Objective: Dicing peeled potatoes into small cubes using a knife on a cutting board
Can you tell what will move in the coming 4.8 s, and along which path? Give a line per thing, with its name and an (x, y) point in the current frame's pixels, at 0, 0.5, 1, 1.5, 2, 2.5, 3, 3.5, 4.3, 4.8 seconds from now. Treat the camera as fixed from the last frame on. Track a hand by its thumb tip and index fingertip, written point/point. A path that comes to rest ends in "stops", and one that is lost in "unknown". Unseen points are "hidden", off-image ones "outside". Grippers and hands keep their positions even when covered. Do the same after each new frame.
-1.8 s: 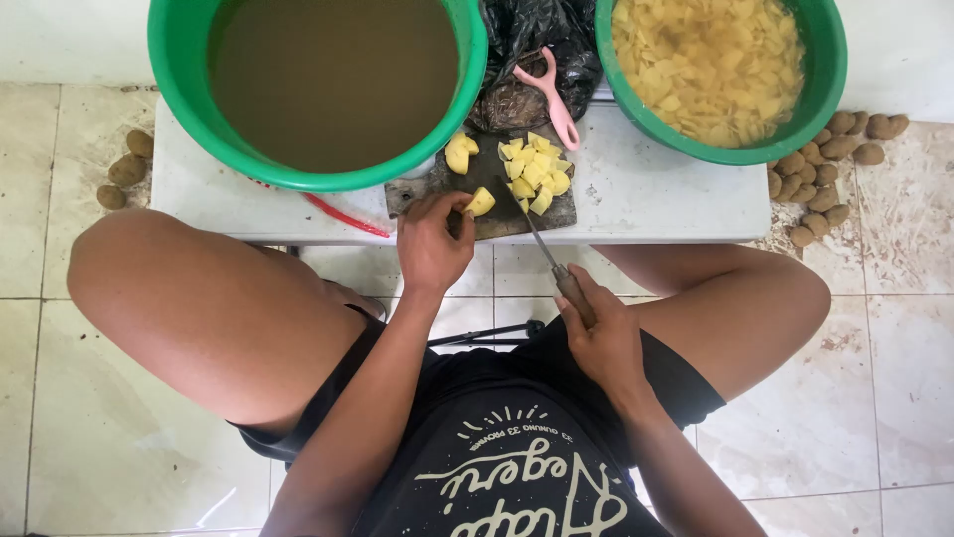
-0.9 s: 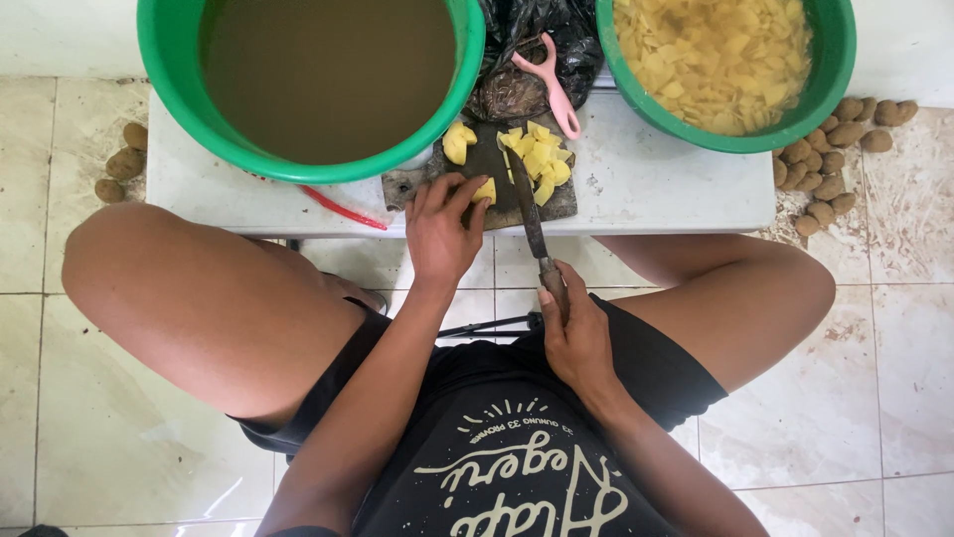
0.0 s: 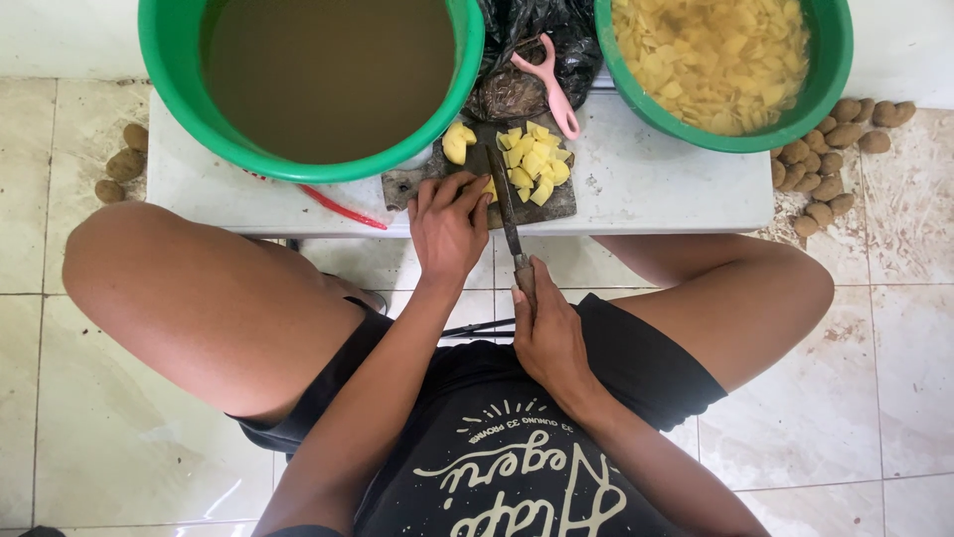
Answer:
knife with wooden handle: (513, 233) (528, 228) (516, 229) (511, 233) (505, 221) (515, 235) (514, 230) (509, 232) (498, 214) (509, 236)
right hand: (514, 289)/(531, 255) (530, 287)/(547, 253) (519, 287)/(538, 251) (516, 294)/(534, 257) (505, 278)/(523, 245) (521, 297)/(536, 262) (520, 294)/(539, 257) (515, 295)/(534, 256) (499, 268)/(519, 235) (515, 295)/(533, 261)

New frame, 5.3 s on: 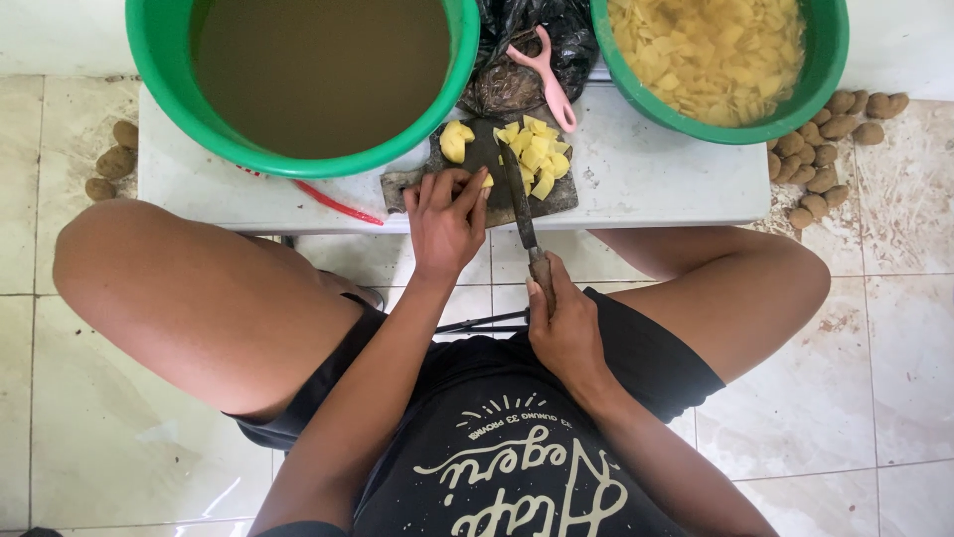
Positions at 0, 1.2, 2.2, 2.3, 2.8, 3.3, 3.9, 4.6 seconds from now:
knife with wooden handle: (526, 228) (510, 227) (527, 230) (545, 227) (582, 231) (559, 252) (538, 250) (523, 228)
left hand: (488, 186)/(489, 171) (486, 186)/(488, 176) (489, 190)/(486, 175) (486, 189)/(487, 165) (542, 187)/(532, 163) (484, 193)/(485, 176) (484, 190)/(486, 181) (487, 183)/(492, 176)
right hand: (526, 282)/(543, 250) (514, 286)/(532, 250) (534, 286)/(548, 247) (558, 276)/(568, 234) (610, 285)/(602, 250) (578, 311)/(586, 267) (554, 305)/(564, 264) (532, 287)/(545, 252)

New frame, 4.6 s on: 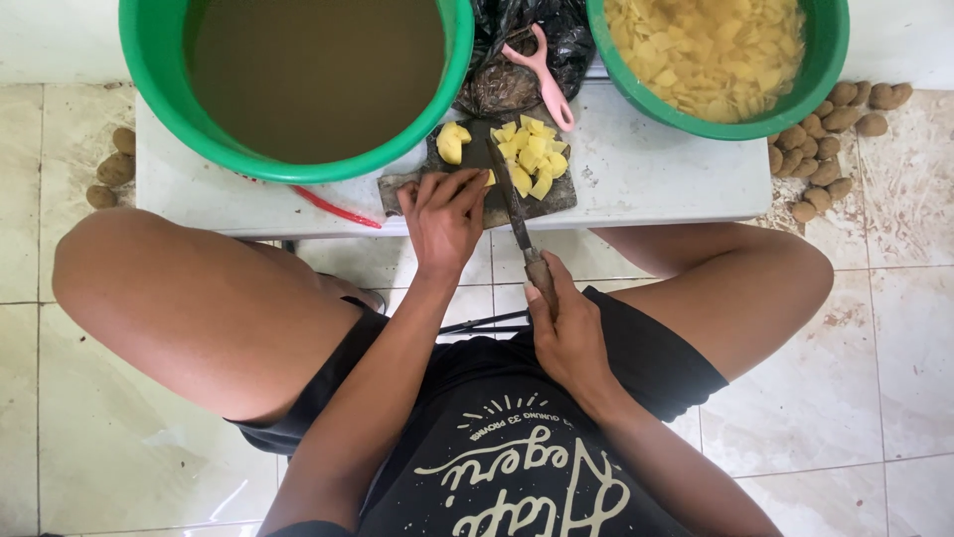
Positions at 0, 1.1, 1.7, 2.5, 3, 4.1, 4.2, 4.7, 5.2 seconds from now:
knife with wooden handle: (520, 228) (497, 203) (513, 232) (545, 238) (533, 234) (498, 214) (497, 210) (511, 242) (520, 244)
right hand: (531, 287)/(543, 253) (499, 265)/(515, 231) (519, 291)/(536, 255) (562, 306)/(571, 258) (541, 297)/(554, 257) (499, 274)/(515, 241) (500, 266)/(512, 234) (517, 303)/(531, 268) (527, 308)/(538, 272)

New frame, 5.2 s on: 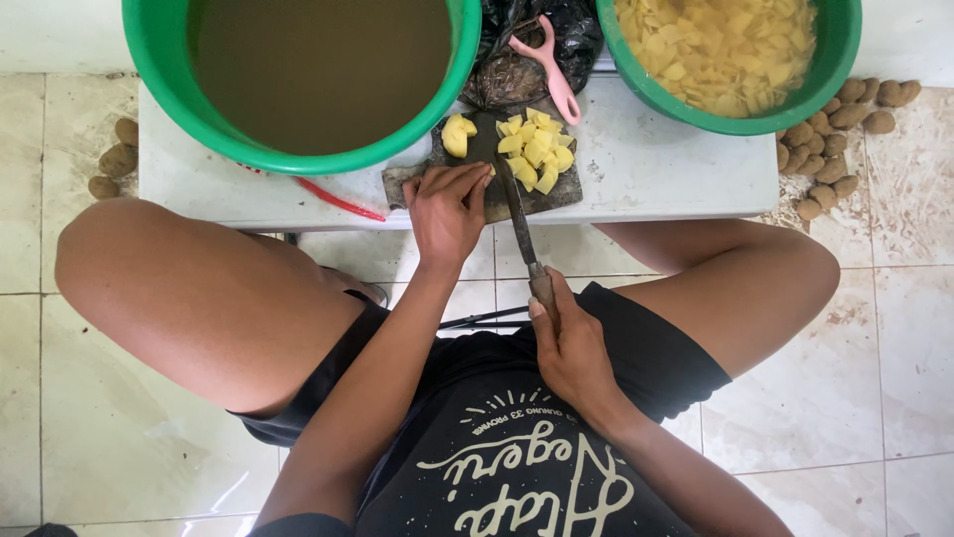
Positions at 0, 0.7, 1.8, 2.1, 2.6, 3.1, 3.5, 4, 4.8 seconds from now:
knife with wooden handle: (525, 240) (507, 225) (527, 242) (521, 243) (511, 232) (518, 241) (540, 251) (550, 269) (580, 246)
right hand: (532, 305)/(543, 268) (512, 287)/(524, 255) (537, 308)/(546, 272) (528, 308)/(541, 271) (516, 297)/(528, 262) (521, 293)/(536, 262) (555, 307)/(568, 274) (570, 319)/(579, 284) (592, 297)/(605, 256)

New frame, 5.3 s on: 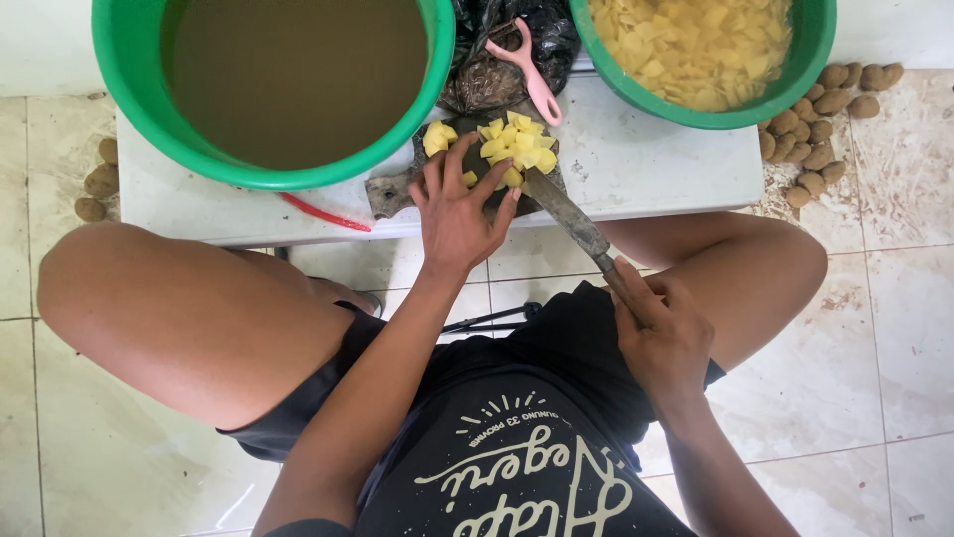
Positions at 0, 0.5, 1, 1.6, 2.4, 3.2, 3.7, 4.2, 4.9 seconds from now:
knife with wooden handle: (589, 243) (592, 245) (518, 224) (499, 225) (495, 223) (507, 248) (517, 249) (506, 243) (501, 251)
left hand: (514, 188)/(511, 168) (521, 189)/(516, 167) (468, 180)/(471, 172) stops
right hand: (620, 294)/(621, 262) (630, 299)/(629, 266) (525, 282)/(539, 247) (508, 281)/(521, 244) (503, 285)/(519, 245) (512, 303)/(527, 269) (523, 308)/(537, 270) (515, 303)/(527, 266) (504, 303)/(518, 267)

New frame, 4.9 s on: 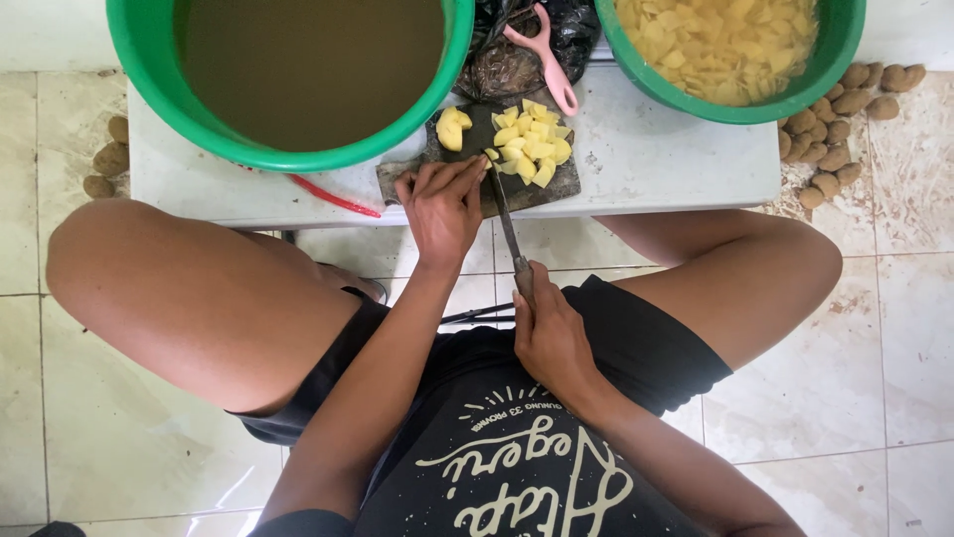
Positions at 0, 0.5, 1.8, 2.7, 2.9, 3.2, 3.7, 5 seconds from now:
knife with wooden handle: (513, 242) (529, 244) (504, 222) (521, 238) (516, 236) (506, 230) (518, 234) (528, 241)
right hand: (514, 295)/(530, 259) (537, 306)/(550, 267) (507, 279)/(521, 244) (528, 297)/(540, 259) (522, 298)/(535, 260) (510, 281)/(523, 248) (522, 294)/(538, 256) (533, 300)/(546, 262)

